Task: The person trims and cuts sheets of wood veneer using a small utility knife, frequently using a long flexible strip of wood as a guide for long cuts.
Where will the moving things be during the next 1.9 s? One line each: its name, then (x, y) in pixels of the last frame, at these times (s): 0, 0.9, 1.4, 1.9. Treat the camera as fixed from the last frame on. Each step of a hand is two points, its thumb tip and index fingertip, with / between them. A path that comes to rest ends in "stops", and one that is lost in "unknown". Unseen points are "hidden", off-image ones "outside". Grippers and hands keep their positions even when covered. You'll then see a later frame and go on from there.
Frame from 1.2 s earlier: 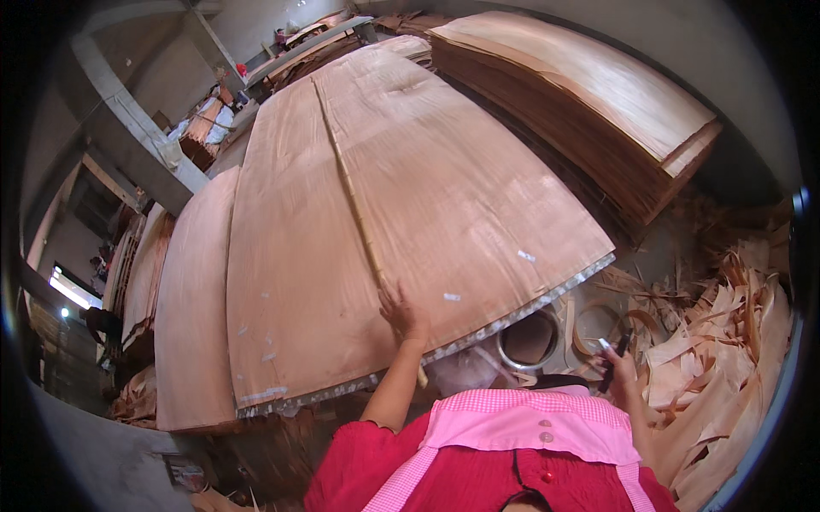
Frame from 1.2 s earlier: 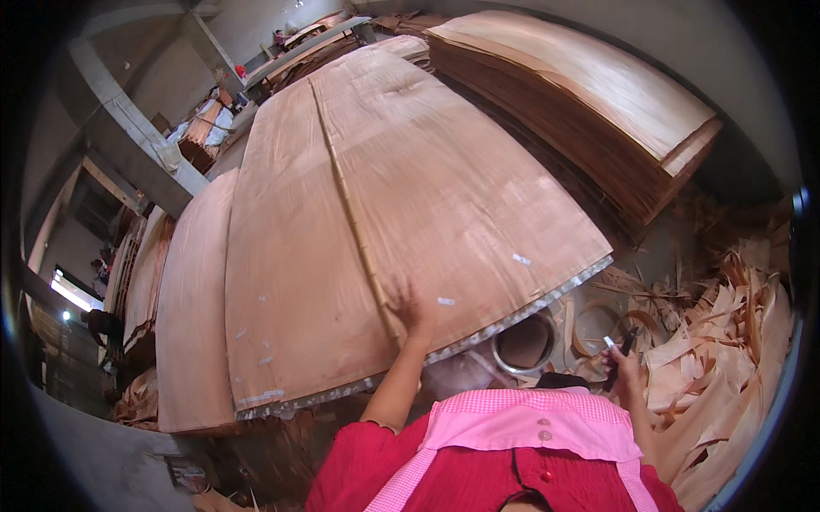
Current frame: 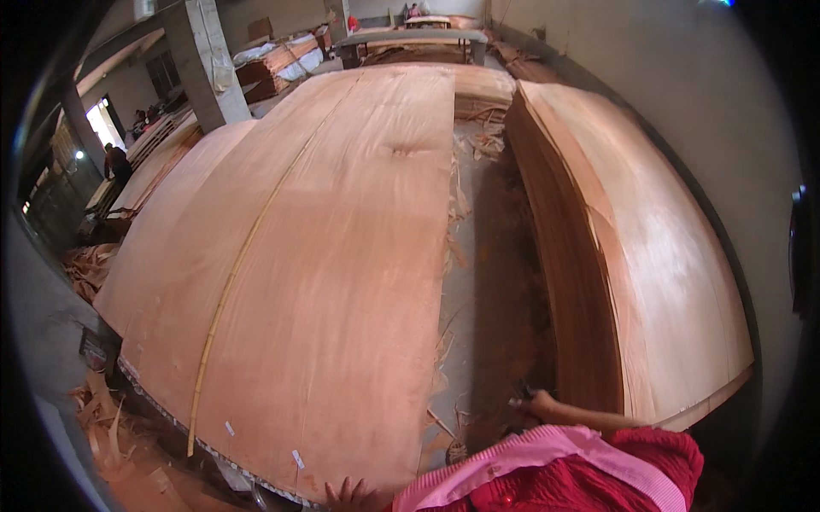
black utility knife: (528, 393) (470, 175) (402, 160) (390, 167)
left hand: (375, 509)/(369, 490) (411, 177)/(397, 166) (393, 171)/(385, 162) (386, 178)/(374, 172)
right hand: (513, 403)/(516, 405) (462, 177)/(462, 181) (391, 163)/(393, 167) (389, 173)/(391, 176)

